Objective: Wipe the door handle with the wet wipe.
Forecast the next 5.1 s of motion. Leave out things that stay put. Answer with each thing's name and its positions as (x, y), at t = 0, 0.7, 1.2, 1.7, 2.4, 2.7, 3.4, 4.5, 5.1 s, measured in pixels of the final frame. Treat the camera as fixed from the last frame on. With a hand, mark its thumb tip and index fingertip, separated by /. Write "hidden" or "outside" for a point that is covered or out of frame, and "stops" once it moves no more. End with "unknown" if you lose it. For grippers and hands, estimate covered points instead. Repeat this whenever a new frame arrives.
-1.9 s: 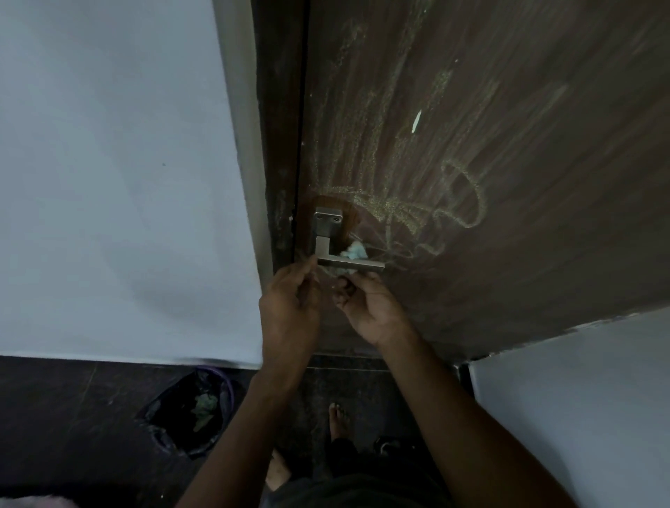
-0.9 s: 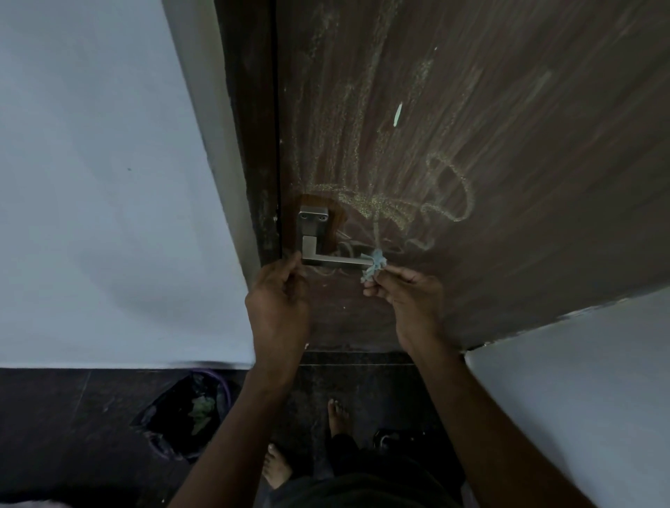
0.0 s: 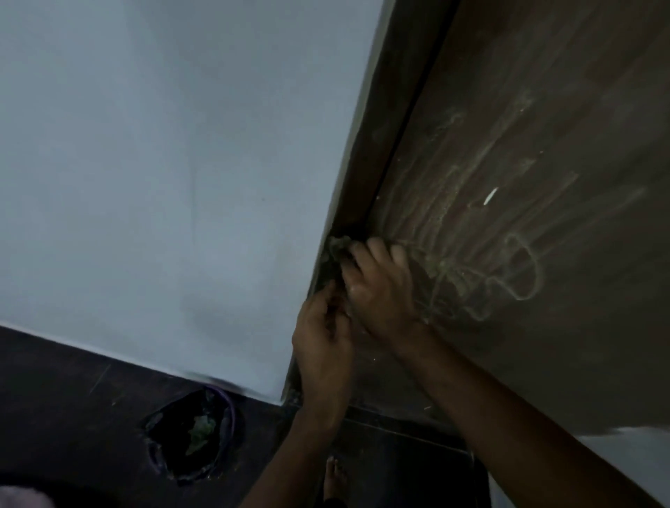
crumpled pale green wet wipe: (339, 247) (335, 251) (333, 268) (332, 285) (347, 309) (342, 304) hidden hidden (404, 300)
left hand: (338, 311)/(334, 280) (324, 307)/(334, 298) unknown
right hand: (348, 264)/(348, 256) (345, 266)/(342, 276) (345, 287)/(341, 289) (364, 284)/(352, 283) (394, 293)/(382, 289) (391, 356)/(380, 351) (377, 323)/(366, 331) (369, 326)/(368, 326) (398, 300)/(399, 305)

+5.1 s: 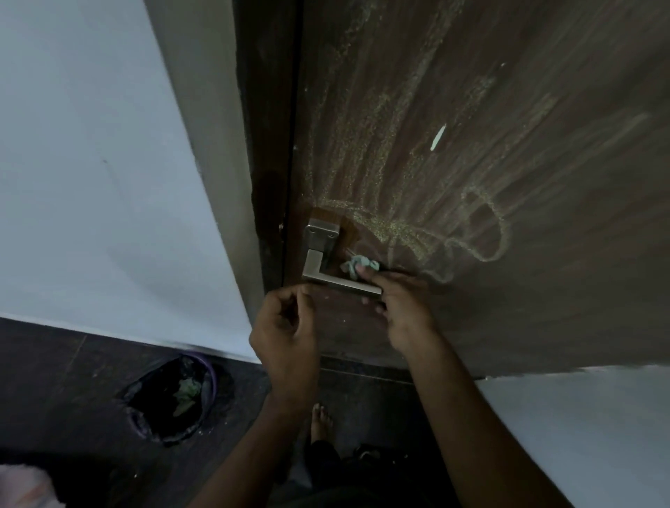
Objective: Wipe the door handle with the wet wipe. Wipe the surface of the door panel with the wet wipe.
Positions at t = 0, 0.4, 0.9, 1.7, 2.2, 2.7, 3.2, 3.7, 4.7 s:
crumpled pale green wet wipe: (360, 266) (357, 266) (372, 271) (397, 279) (388, 290) (390, 290) (410, 279) (376, 265) (356, 251)
left hand: (300, 290)/(306, 291) (346, 286)/(344, 270) (346, 279)/(348, 266) (339, 323)/(350, 314) (322, 304)/(335, 298) (360, 313)/(371, 311) (383, 310)/(394, 298) (358, 285)/(369, 275) (323, 266)/(328, 246)
right hand: (353, 267)/(355, 271) (353, 271)/(350, 275) (364, 295)/(363, 294) (394, 284)/(407, 277) (384, 297)/(387, 296) (388, 299)/(385, 298) (409, 286)/(409, 287) (377, 267)/(376, 274) (358, 250)/(360, 256)

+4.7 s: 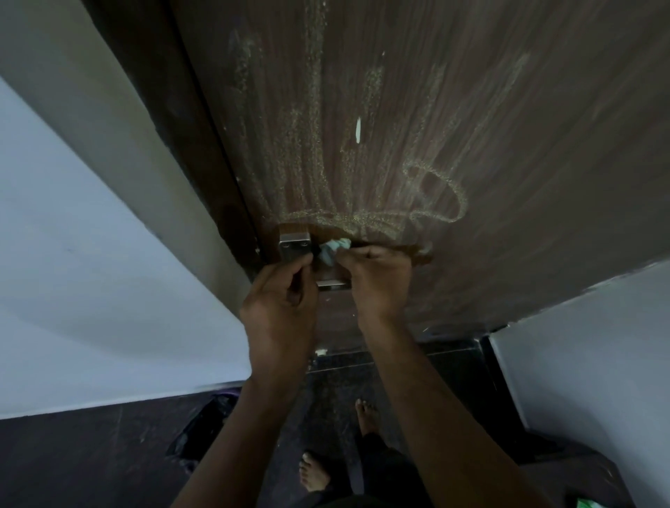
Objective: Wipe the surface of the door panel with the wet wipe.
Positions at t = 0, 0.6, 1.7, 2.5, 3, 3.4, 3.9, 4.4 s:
crumpled pale green wet wipe: (334, 250) (356, 249) (411, 236) (383, 232) (426, 216) (430, 241) (459, 226) (453, 182)
left hand: (305, 275)/(304, 254) (314, 264)/(319, 248) (378, 257)/(380, 233) (326, 243)/(321, 226) (348, 242)/(350, 227) (379, 247)/(380, 234) (381, 247)/(379, 234) (384, 229)/(385, 216)
right hand: (335, 249)/(339, 254) (358, 248)/(362, 249) (413, 239)/(414, 239) (384, 237)/(390, 232) (426, 221)/(434, 220) (435, 245)/(436, 248) (460, 230)/(466, 228) (455, 198)/(461, 185)

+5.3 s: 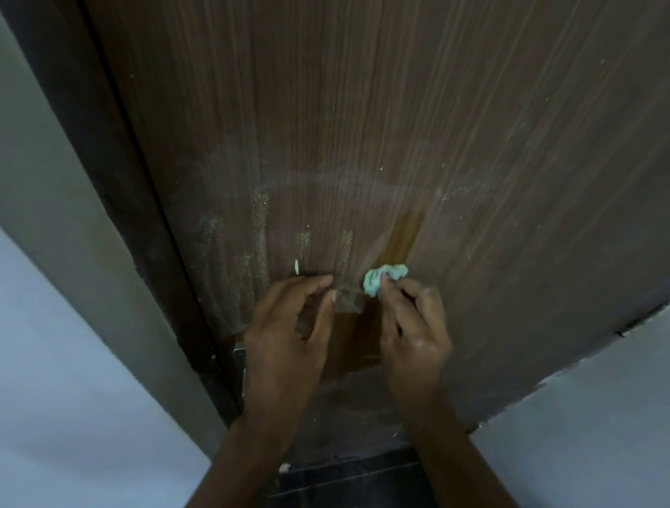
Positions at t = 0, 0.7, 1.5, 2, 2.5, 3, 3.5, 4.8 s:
crumpled pale green wet wipe: (383, 279) (377, 231) (340, 298) (311, 319) (302, 294) (316, 198) (285, 270) (217, 328)
left hand: (327, 296)/(323, 278) (300, 297)/(297, 279) (286, 318)/(281, 299) (264, 327)/(258, 310) (266, 331)/(259, 312) (255, 313)/(250, 293) (239, 329)/(233, 312) (215, 374)/(204, 358)
right hand: (391, 289)/(393, 272) (384, 246)/(384, 226) (351, 307)/(345, 293) (323, 330)/(316, 315) (312, 305)/(303, 290) (331, 210)/(324, 194) (294, 284)/(288, 269) (232, 340)/(221, 333)

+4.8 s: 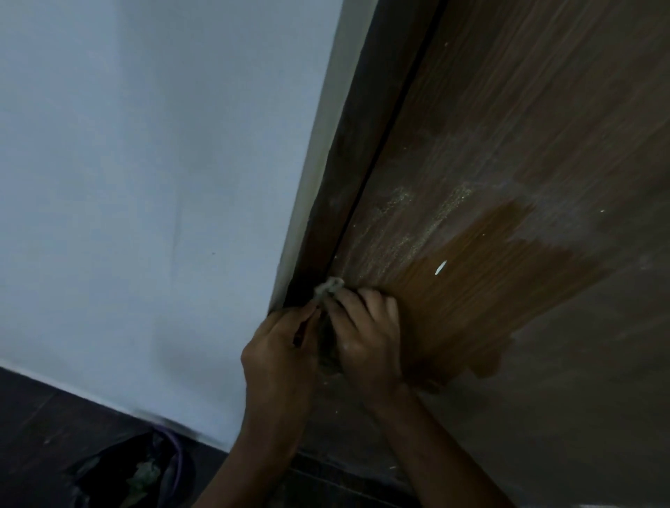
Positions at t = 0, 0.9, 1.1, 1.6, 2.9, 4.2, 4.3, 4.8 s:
crumpled pale green wet wipe: (329, 288) (346, 255) (413, 146) (397, 240) (472, 243) (467, 185) (438, 183) (397, 206)
left hand: (314, 326)/(313, 308) (321, 295)/(313, 265) (328, 292)/(330, 260) (341, 301)/(348, 273) (373, 254)/(375, 233) (350, 261)/(350, 225) (348, 268)/(348, 232) (335, 302)/(335, 258)
right hand: (338, 305)/(330, 294) (362, 268)/(357, 253) (427, 167)/(421, 152) (403, 255)/(402, 243) (474, 257)/(478, 243) (481, 208)/(474, 187) (452, 208)/(444, 186) (407, 225)/(403, 209)

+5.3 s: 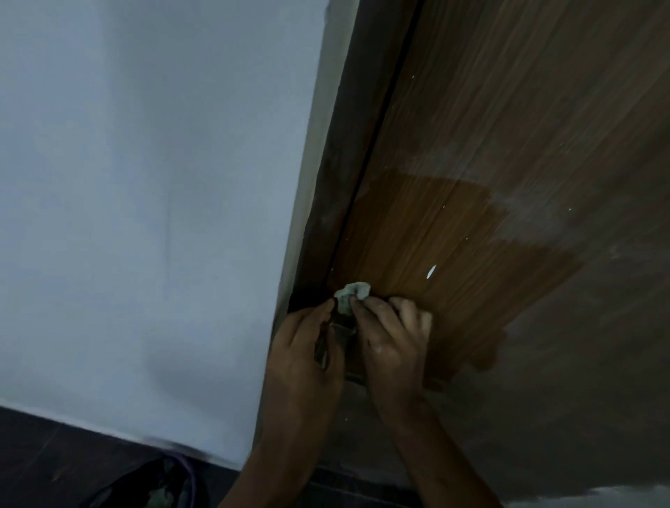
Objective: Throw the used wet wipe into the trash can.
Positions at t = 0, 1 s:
crumpled pale green wet wipe: (352, 296) outside
left hand: (331, 336)/(328, 301) outside
right hand: (363, 308)/(360, 297) outside/(102, 500)

